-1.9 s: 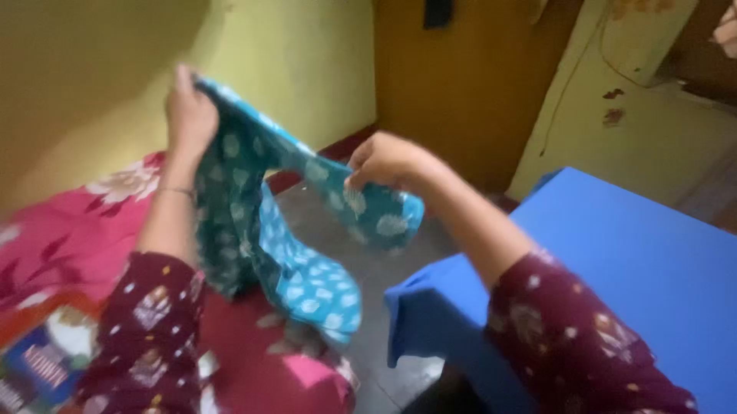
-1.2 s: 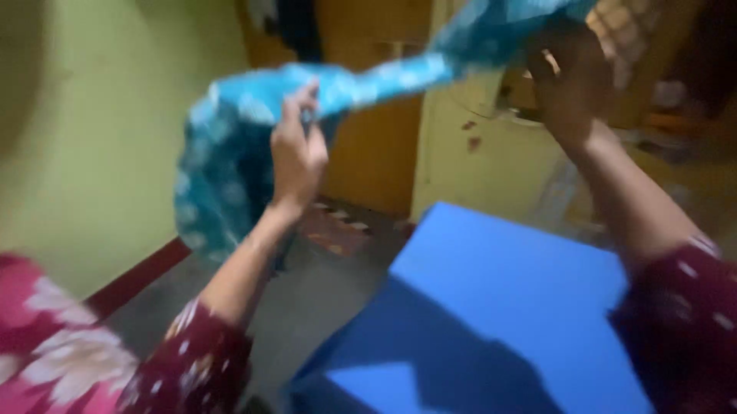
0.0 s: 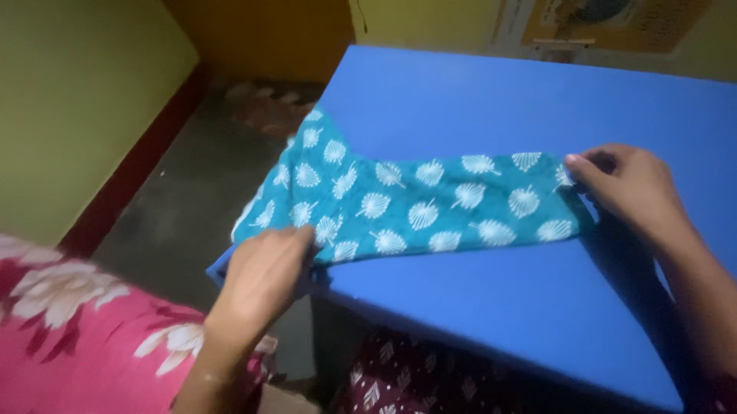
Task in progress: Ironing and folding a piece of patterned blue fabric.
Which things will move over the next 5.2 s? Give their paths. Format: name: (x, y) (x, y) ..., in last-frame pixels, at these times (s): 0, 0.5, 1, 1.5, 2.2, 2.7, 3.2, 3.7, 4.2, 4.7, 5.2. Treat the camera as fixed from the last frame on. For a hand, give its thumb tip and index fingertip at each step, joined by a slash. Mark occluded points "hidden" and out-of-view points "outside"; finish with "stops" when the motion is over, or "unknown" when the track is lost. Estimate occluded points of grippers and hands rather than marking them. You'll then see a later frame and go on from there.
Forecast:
left hand: (304, 254)/(303, 250) (367, 191)/(353, 158) (369, 196)/(355, 157) (370, 196)/(356, 158) (370, 197)/(357, 159) (368, 199)/(357, 163) (376, 202)/(365, 163) (329, 256)/(339, 242) (384, 182)/(381, 159) (333, 261)/(325, 227) (292, 275)/(295, 262)
right hand: (568, 162)/(584, 163) (567, 165)/(569, 140) (578, 170)/(579, 168) (554, 167)/(572, 159) (543, 186)/(534, 141) (580, 210)/(608, 142) (559, 146)/(564, 157) (555, 157)/(554, 152) (487, 180)/(498, 138) (526, 257)/(526, 230) (487, 222)/(509, 213)

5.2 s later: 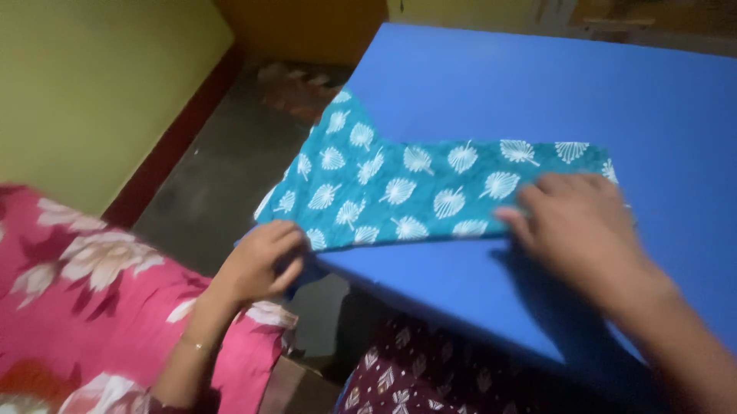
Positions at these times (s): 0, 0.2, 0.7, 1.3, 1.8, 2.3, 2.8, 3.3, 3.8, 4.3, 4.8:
teal leaf-patterned garment: (403, 193) (366, 167) stops
black electric iron: hidden hidden outside outside outside (476, 187) (399, 216) (389, 212) (385, 223) (408, 225) (451, 203)
left hand: (297, 261)/(301, 248) (349, 198)/(354, 187) (451, 200)/(439, 134) (663, 255)/(696, 191) (427, 209)/(425, 165) (353, 217)/(352, 189) (298, 249)/(272, 221) (256, 217)/(256, 223) (249, 230)/(243, 226) (314, 170)/(313, 146) (397, 224)/(364, 154)
right hand: (503, 216)/(528, 207) (435, 194)/(449, 139) (667, 222)/(723, 197) outside outside (472, 168)/(504, 174) (376, 188)/(394, 177) (367, 183)/(386, 175) (365, 196)/(379, 175) (381, 203)/(403, 178) (428, 172)/(457, 153)

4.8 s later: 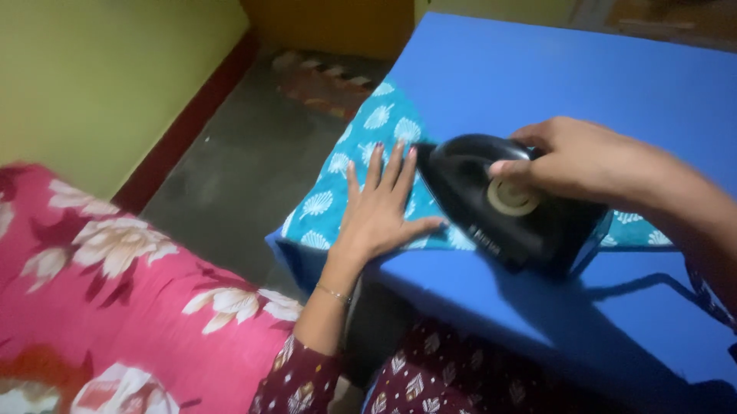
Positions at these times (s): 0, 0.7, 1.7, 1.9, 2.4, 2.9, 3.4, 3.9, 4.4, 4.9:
black electric iron: (509, 205) (523, 206) (517, 185) (511, 179) (510, 175) (501, 225) (507, 195) (512, 172) (506, 235) (543, 213)
left hand: (444, 224)/(411, 149) (446, 233)/(410, 154) (445, 230)/(409, 152) (444, 229)/(411, 151) (445, 226)/(412, 149) (335, 173)/(331, 128) (446, 225)/(397, 137) (427, 203)/(389, 136) (391, 172)/(368, 113) (473, 195)/(435, 134)
right hand: (487, 171)/(514, 151) (513, 173)/(537, 150) (505, 145)/(531, 128) (498, 141)/(516, 133) (491, 139)/(513, 137) (485, 192)/(489, 167) (490, 166)/(506, 153) (497, 134)/(515, 117) (480, 207)/(490, 180) (517, 173)/(546, 155)

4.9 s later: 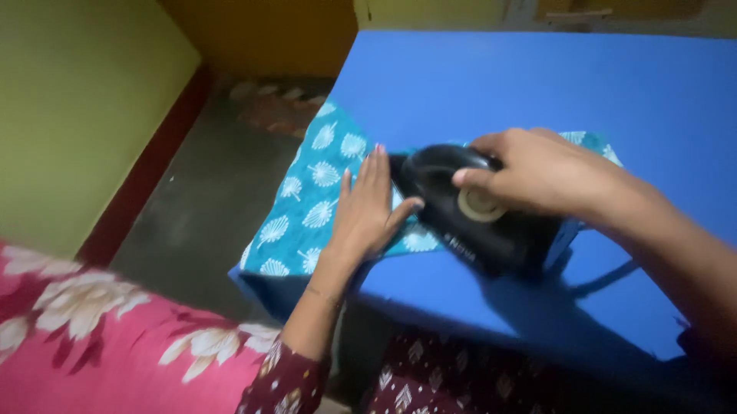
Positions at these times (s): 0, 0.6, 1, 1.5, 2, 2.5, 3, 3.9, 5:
black electric iron: (481, 212) (487, 193) (496, 197) (549, 189) (590, 194) (612, 181) (608, 161) (503, 203) (434, 252)
left hand: (421, 202)/(379, 149) (425, 209)/(385, 154) (460, 209)/(405, 147) (456, 206)/(411, 147) (475, 209)/(438, 144) (480, 206)/(445, 143) (441, 200)/(416, 143) (436, 219)/(392, 162) (233, 212)/(269, 173)
right hand: (450, 178)/(476, 158) (469, 165)/(488, 149) (470, 168)/(487, 148) (524, 158)/(541, 142) (569, 164)/(577, 144) (589, 144)/(602, 135) (588, 131)/(622, 125) (487, 173)/(517, 152) (411, 246)/(409, 223)

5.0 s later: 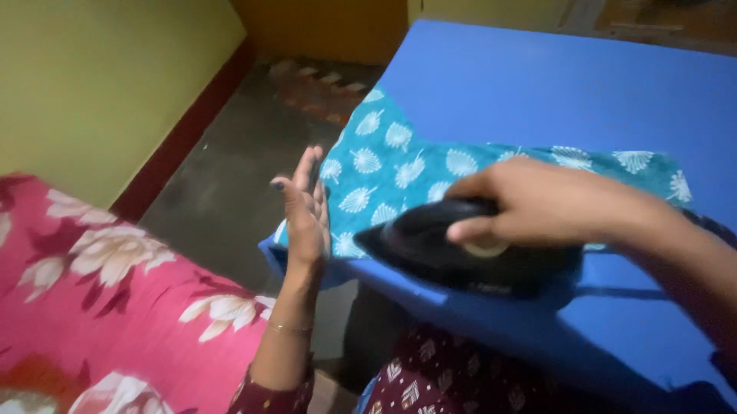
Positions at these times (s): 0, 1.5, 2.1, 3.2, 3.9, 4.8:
black electric iron: (474, 247) outside outside outside stops
left hand: (275, 183)/(310, 149) (459, 211)/(429, 155) (453, 203)/(430, 149) (312, 244)/(320, 215) (262, 258)/(296, 270) (300, 252)/(304, 246)
right hand: (451, 239)/(448, 215) (690, 172)/(712, 153) outside (730, 210)/outside (292, 289)/(278, 241) (268, 195)/(273, 191)

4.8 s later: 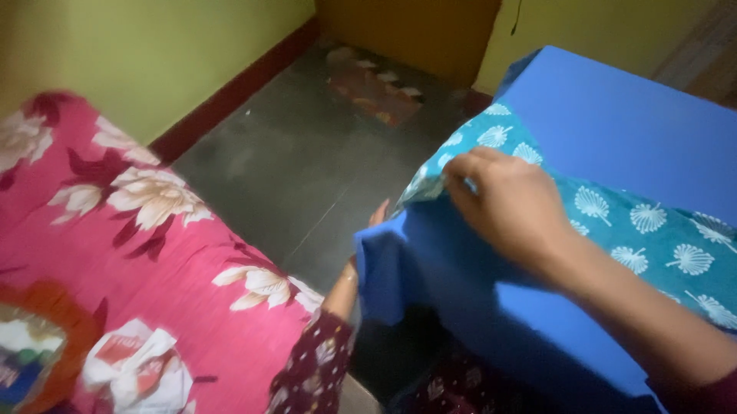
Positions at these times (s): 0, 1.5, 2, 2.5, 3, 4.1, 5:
teal leaf-patterned garment: (564, 207) (562, 221) (615, 232) (592, 207) (558, 226) (326, 98) (481, 171)
left hand: (373, 239)/(375, 235) outside/(583, 391) (579, 390)/(564, 354) (686, 339)/outside (659, 216)/(684, 217) outside (496, 16)/(509, 2)

